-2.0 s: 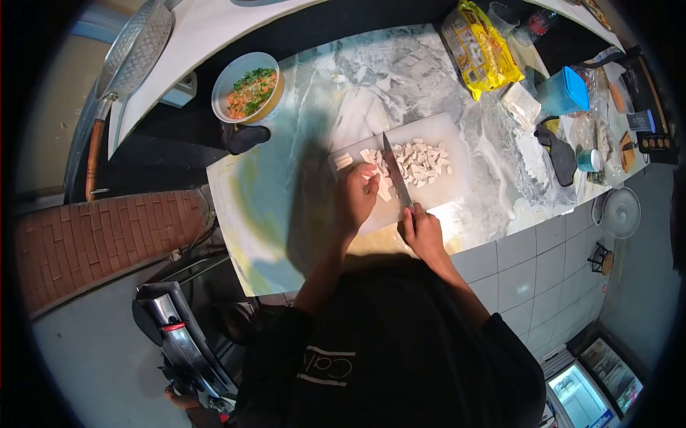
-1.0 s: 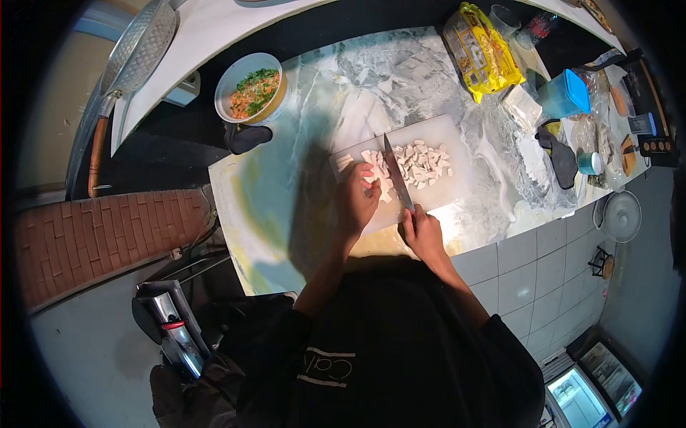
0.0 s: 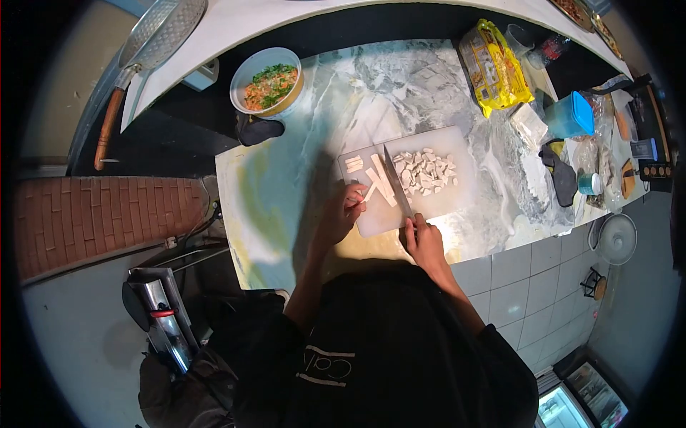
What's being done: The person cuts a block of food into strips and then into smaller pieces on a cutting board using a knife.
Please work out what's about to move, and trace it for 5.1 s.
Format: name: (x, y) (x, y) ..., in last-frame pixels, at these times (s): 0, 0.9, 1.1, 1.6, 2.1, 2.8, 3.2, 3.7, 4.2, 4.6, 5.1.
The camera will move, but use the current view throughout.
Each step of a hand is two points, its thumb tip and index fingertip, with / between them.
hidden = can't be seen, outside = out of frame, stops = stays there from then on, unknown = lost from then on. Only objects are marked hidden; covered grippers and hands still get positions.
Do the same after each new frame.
kitchen knife: (400, 193) (381, 210) (382, 209) (379, 209) (383, 207) (391, 204) (382, 208) (381, 209) (399, 196) stops
pale food strip: (370, 193) (358, 199) (358, 199) (365, 196) (358, 197) (370, 192) (366, 194) (366, 195) (372, 193) (372, 190) (360, 177)
left hand: (363, 202)/(361, 185) (363, 194)/(357, 188) (365, 194)/(360, 188) (357, 196)/(355, 193) (348, 199)/(351, 195) (365, 189)/(364, 187) (361, 191)/(358, 181) (362, 193)/(359, 183) (370, 188)/(368, 180) (377, 189)/(374, 181) (357, 178)/(358, 172)
right hand: (408, 219)/(412, 219) (397, 234)/(400, 227) (396, 237)/(400, 228) (400, 239)/(403, 235) (395, 232)/(403, 231) (402, 231)/(407, 226) (395, 236)/(402, 227) (394, 240)/(401, 232) (409, 223)/(413, 228) stops

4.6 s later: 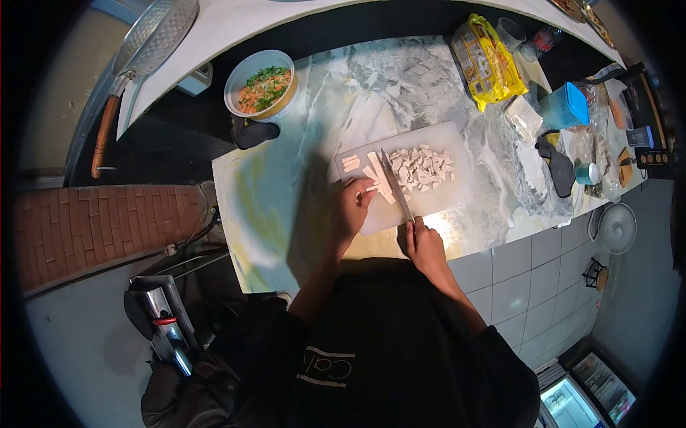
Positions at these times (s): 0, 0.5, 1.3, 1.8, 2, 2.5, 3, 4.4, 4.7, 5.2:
kitchen knife: (399, 195) (398, 195) (401, 193) (413, 187) (410, 189) (411, 187) (411, 187) (403, 190) (403, 190) (389, 197)
pale food strip: (370, 188) (358, 176) hidden hidden hidden hidden hidden hidden hidden hidden
pale food strip: (378, 184) (378, 184) (378, 184) (378, 184) (378, 184) (378, 184) (378, 184) (378, 184) (376, 181) (355, 203)
left hand: (374, 187)/(372, 180) (354, 177)/(356, 171) (331, 158)/(334, 152) (387, 185)/(381, 172) (386, 180)/(374, 162) (380, 169)/(366, 153) (375, 168)/(368, 153) (365, 169)/(361, 157) (371, 172)/(362, 157) (353, 192)/(351, 179)

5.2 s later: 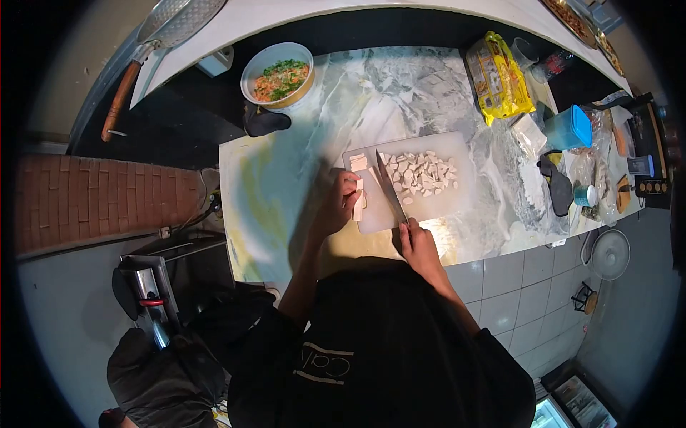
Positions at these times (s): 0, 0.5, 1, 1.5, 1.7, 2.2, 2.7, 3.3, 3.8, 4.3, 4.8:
left hand: (358, 189)/(357, 176) (364, 186)/(366, 170) (370, 186)/(365, 177) (365, 202)/(363, 188) (362, 202)/(364, 189) (358, 201)/(363, 190) (357, 200)/(361, 193) (351, 195)/(351, 191) (361, 188)/(360, 188) stops

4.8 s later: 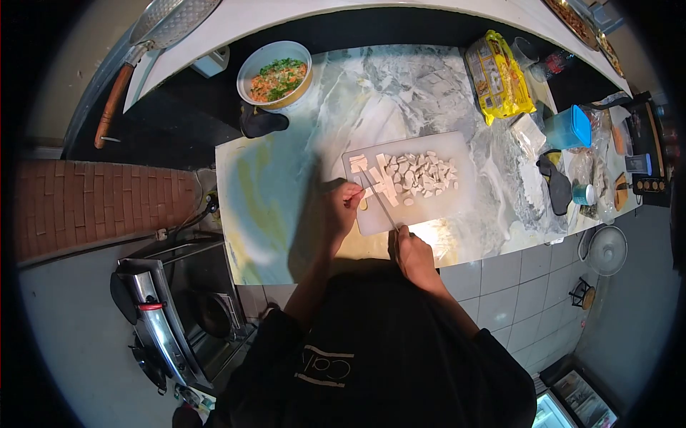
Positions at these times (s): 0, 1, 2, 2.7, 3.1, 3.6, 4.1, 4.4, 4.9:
kitchen knife: (384, 205) (386, 205) (385, 205) (382, 207) (383, 208) (406, 192) (402, 193) stops
left hand: (363, 189)/(360, 186) (352, 189)/(350, 189) (358, 182)/(356, 179) (361, 184)/(360, 180) (356, 182)/(357, 179) (370, 178)/(370, 174) (378, 185)/(377, 173) (381, 187)/(378, 175) (384, 192)/(381, 178)
right hand: (399, 241)/(403, 230) (398, 234)/(403, 229) (397, 235)/(401, 226) (398, 240)/(402, 231) (398, 236)/(404, 233) (413, 221)/(419, 226) stops

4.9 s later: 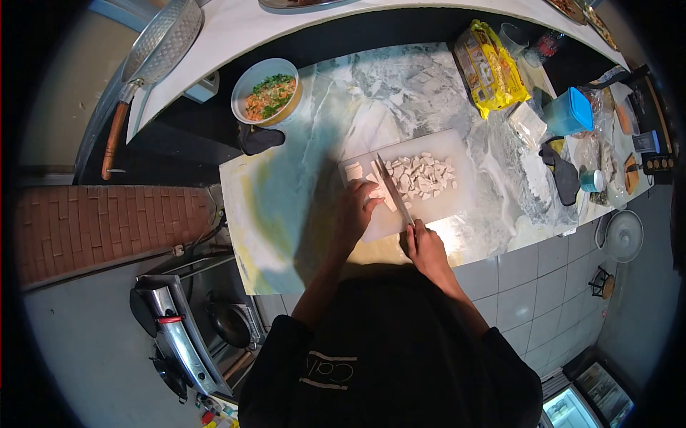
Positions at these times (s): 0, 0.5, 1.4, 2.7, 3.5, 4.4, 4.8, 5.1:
kitchen knife: (397, 198) (396, 198) (396, 199) (399, 198) (402, 195) (393, 203) (385, 210) (388, 209)
pale food strip: (374, 194) (371, 191) (350, 171) hidden hidden hidden hidden hidden
pale food strip: (381, 180) (381, 180) (381, 180) (381, 180) (380, 177) (331, 182) (342, 187) (348, 191)
left hand: (380, 198)/(375, 184) (374, 191)/(375, 183) (345, 175)/(347, 166) (362, 175)/(362, 165) (375, 168)/(372, 162) (329, 175)/(329, 169) (330, 177)/(331, 174) (345, 182)/(345, 178)
right hand: (410, 224)/(414, 228) (409, 224)/(414, 228) (409, 226)/(412, 224) (409, 224)/(413, 227) (410, 222)/(415, 225) (405, 231)/(409, 228) stops

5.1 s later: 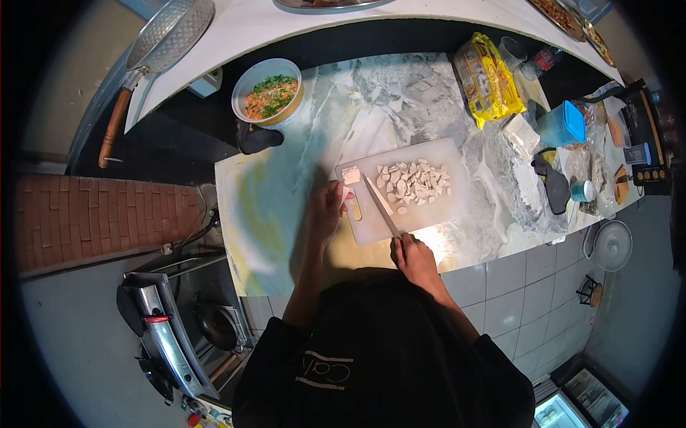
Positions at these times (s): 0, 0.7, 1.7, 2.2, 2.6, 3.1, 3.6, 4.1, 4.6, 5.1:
pale food strip: (345, 194) (356, 195) (361, 192) (360, 193) (361, 193) (354, 195) (349, 195) (353, 200) (360, 199) (361, 193)
left hand: (342, 185)/(343, 182) (353, 194)/(352, 190) (360, 196)/(360, 184) (362, 196)/(362, 187) (362, 197)/(361, 187) (351, 199)/(351, 186) (346, 197)/(346, 188) (353, 202)/(352, 190) (362, 200)/(363, 190) (363, 195)/(359, 186)

